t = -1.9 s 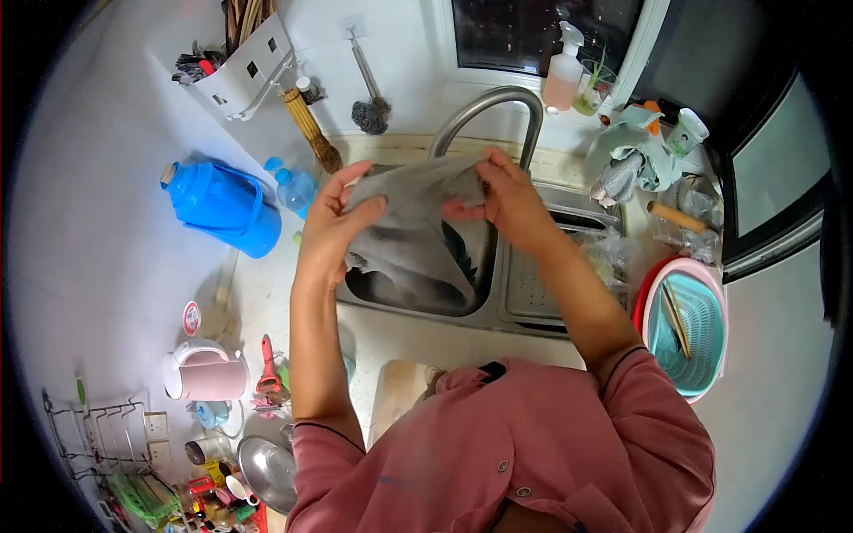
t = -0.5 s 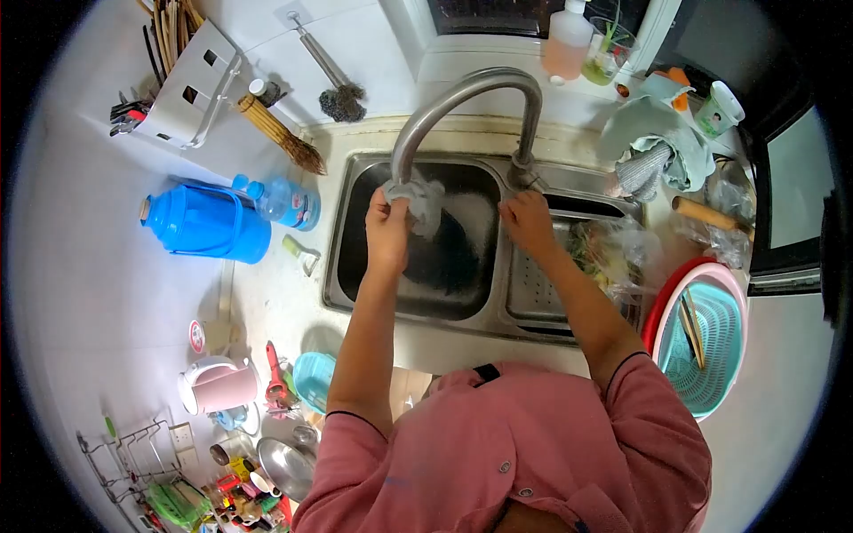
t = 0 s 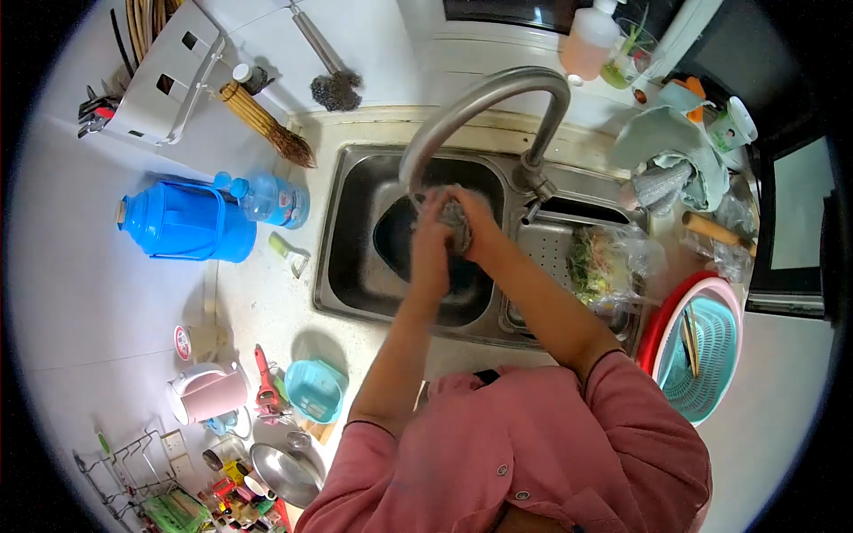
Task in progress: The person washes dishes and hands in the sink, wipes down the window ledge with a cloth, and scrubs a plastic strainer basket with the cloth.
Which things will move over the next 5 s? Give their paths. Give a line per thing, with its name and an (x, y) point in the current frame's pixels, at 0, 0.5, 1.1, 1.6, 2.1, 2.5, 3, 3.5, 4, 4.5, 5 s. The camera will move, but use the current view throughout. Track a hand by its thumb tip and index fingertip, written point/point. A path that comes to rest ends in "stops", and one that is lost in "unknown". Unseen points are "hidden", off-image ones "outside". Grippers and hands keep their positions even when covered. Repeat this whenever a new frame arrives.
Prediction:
grey cleaning cloth: (453, 224) hidden hidden hidden (404, 219) (422, 216) (423, 214) (435, 200) (434, 189) (434, 191) (417, 205)
left hand: (434, 214)/(428, 191) (410, 205)/(399, 194) (420, 212)/(411, 199) (433, 217)/(430, 200) (358, 195)/(388, 194) (406, 213)/(407, 205) (434, 231)/(424, 209) (422, 257)/(417, 229) (433, 233)/(428, 212) (397, 207)/(402, 179) (412, 217)/(422, 174)
right hand: (454, 195)/(440, 201) (414, 201)/(399, 207) (423, 192)/(411, 192) (428, 187)/(410, 196) (401, 203)/(399, 204) (436, 196)/(432, 187) (421, 188)/(413, 177) (437, 156)/(428, 140) (415, 151)/(415, 144) (472, 202)/(467, 181) (513, 231)/(513, 207)

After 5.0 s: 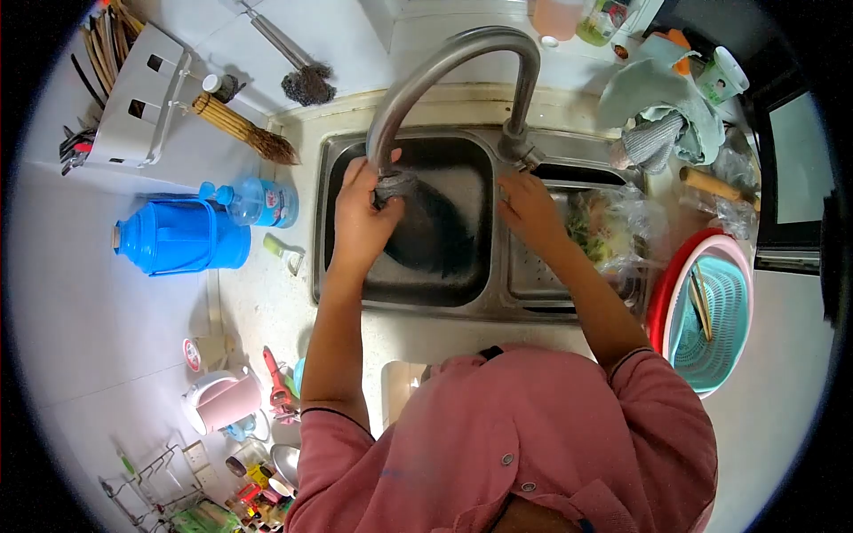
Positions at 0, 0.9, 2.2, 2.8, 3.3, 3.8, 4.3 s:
grey cleaning cloth: (395, 187) (408, 200) (429, 214) (434, 282) (418, 240) (382, 204) (442, 284)
left hand: (392, 199)/(395, 155) (404, 214)/(413, 186) (418, 201)/(417, 199) (423, 270)/(424, 244) (401, 239)/(398, 233) (401, 218)/(394, 212) (411, 254)/(413, 225)
right hand: (503, 202)/(499, 178) (470, 211)/(464, 203) (424, 240)/(432, 232) (420, 252)/(415, 284) (417, 263)/(418, 245) (385, 200)/(382, 189) (439, 296)/(424, 268)

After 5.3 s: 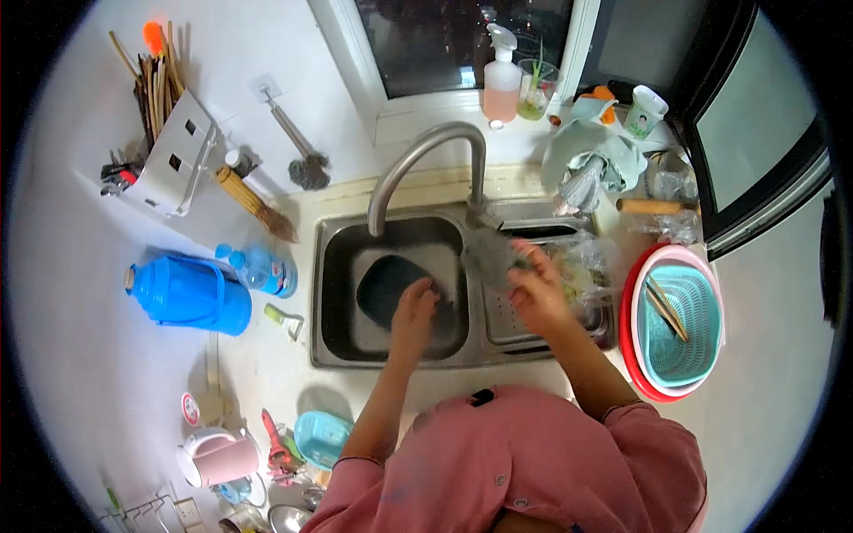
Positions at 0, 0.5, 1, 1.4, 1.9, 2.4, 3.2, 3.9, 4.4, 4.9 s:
grey cleaning cloth: (490, 256) (432, 107) (388, 120) (442, 119) (409, 119) (391, 107) (300, 99) (349, 102) (379, 106) (387, 134)
left hand: (428, 294)/(427, 281) (404, 267)/(406, 259) (410, 271)/(408, 258) (381, 231)/(386, 225) (383, 230)/(385, 217) (368, 193)/(373, 181) (325, 135)/(316, 100) (317, 7)/outside (384, 147)/(378, 118) (365, 179)/(372, 158)
right hand: (515, 273)/(513, 246) (449, 120)/(462, 100) (386, 142)/(383, 134) (452, 137)/(444, 132) (424, 135)/(418, 134) (413, 112)/(409, 109) (322, 112)/(315, 107) outside (377, 134)/(370, 125) (396, 146)/(399, 141)

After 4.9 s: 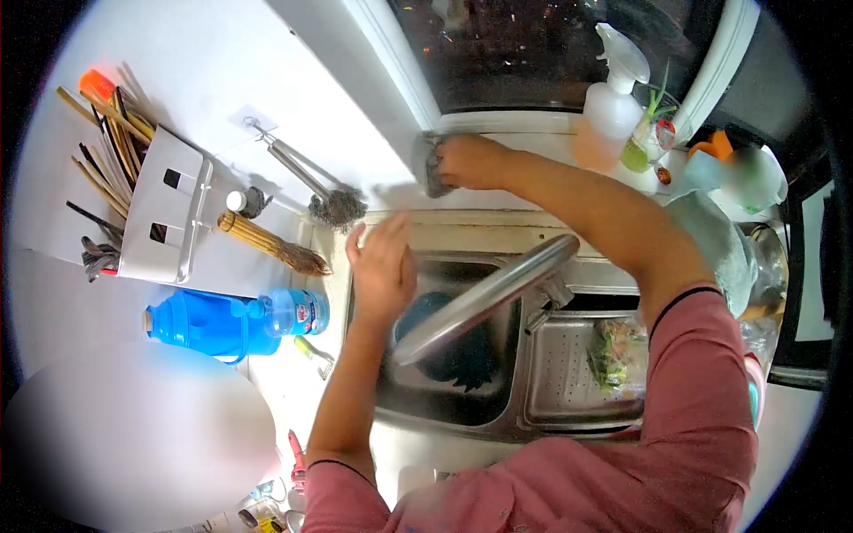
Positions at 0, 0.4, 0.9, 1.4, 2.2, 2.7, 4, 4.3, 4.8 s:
grey cleaning cloth: (439, 165) (552, 168) (445, 457) (430, 485) (410, 519) (393, 487) (294, 513) (324, 507) outside
small light blue strainer basket: (347, 474) (347, 474) (347, 474) (347, 474) (347, 474) (347, 474) (355, 515) (331, 519) outside
left hand: (401, 253)/(411, 228) (434, 375)/(441, 358) (424, 467)/(417, 448) (419, 493)/(414, 479) (388, 501)/(407, 494) (403, 524)/(404, 510) (331, 524)/(325, 524) outside outside
right hand: (450, 185)/(455, 176) (572, 173)/(563, 161) (457, 430)/(431, 430) (409, 508)/(401, 495) (415, 528)/(402, 510) (389, 490)/(391, 471) (310, 517)/(301, 512) (309, 502)/(309, 496) outside

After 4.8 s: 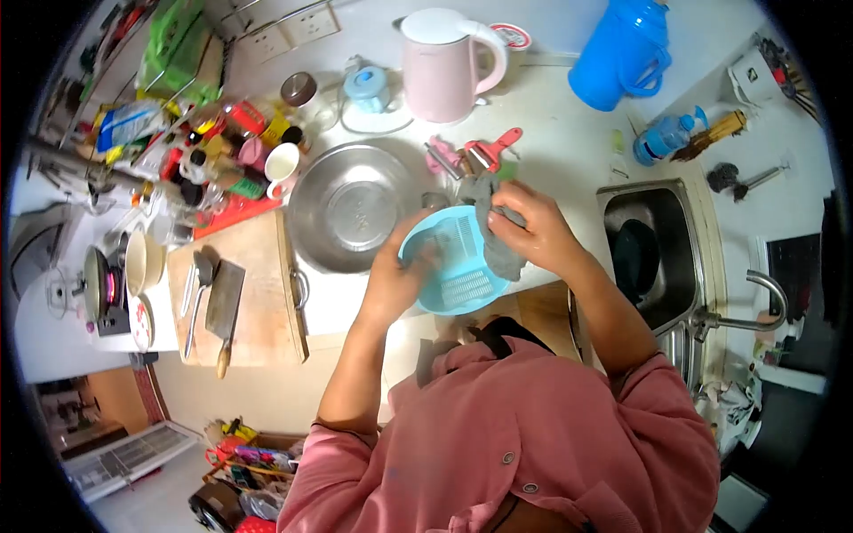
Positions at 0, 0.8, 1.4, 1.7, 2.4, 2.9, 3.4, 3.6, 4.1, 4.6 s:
grey cleaning cloth: (497, 227) (520, 342) (518, 340) (527, 356) (464, 365) (456, 396) (497, 394) (507, 403) (484, 436) (530, 412)
small light blue strainer basket: (454, 260) (481, 366) (462, 354) (461, 369) (433, 350) (456, 327) (494, 356) (485, 345) (471, 349) (484, 358)
left hand: (432, 254)/(432, 217) (454, 382)/(449, 346) (458, 397)/(424, 364) (441, 453)/(401, 356) (373, 384)/(400, 333) (406, 352)/(427, 316) (421, 384)/(468, 343) (419, 369)/(464, 332) (409, 381)/(449, 354) (422, 367)/(467, 340)
right hand: (493, 218)/(494, 207) (510, 330)/(496, 311) (516, 332)/(508, 316) (521, 344)/(517, 333) (469, 374)/(476, 344) (472, 408)/(450, 407) (486, 409)/(471, 390) (510, 421)/(498, 406) (476, 438)/(466, 431) (548, 421)/(537, 431)

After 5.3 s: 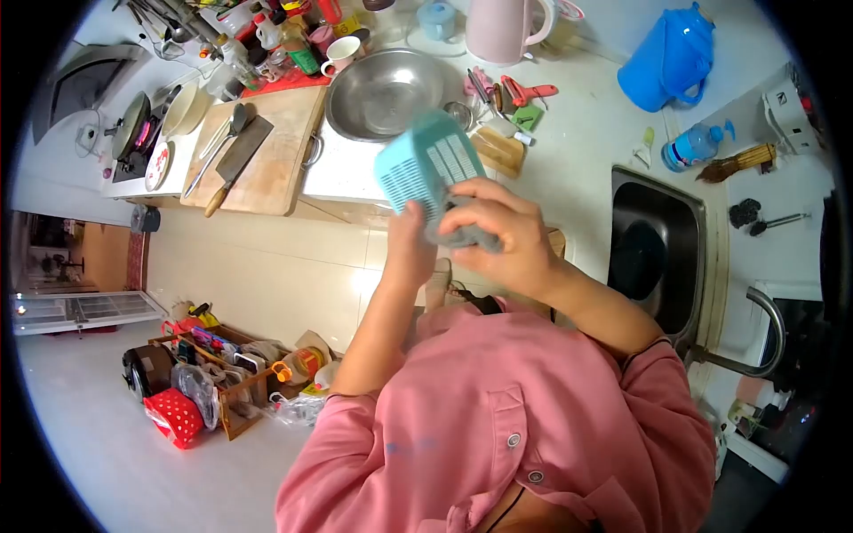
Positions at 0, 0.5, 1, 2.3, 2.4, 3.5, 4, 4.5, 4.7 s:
grey cleaning cloth: (462, 227) (472, 185) (437, 202) (450, 204) (449, 236) (441, 212) (459, 192) (489, 181) (502, 198)
small light blue strainer basket: (431, 171) (458, 202) (464, 199) (474, 202) (466, 201) (451, 195) (453, 198) (458, 207) (456, 197)
left hand: (384, 197)/(435, 179) (400, 200)/(439, 178) (403, 196)/(446, 179) (405, 198)/(444, 180) (403, 197)/(445, 181) (392, 196)/(434, 177) (402, 193)/(442, 175) (453, 215)/(425, 170) (459, 218)/(411, 166)
right hand: (456, 254)/(444, 233) (483, 222)/(477, 207) (451, 220)/(431, 205) (458, 217)/(440, 196) (458, 235)/(440, 217) (454, 213)/(450, 198) (453, 192)/(444, 169) (477, 189)/(477, 170) (492, 209)/(491, 185)

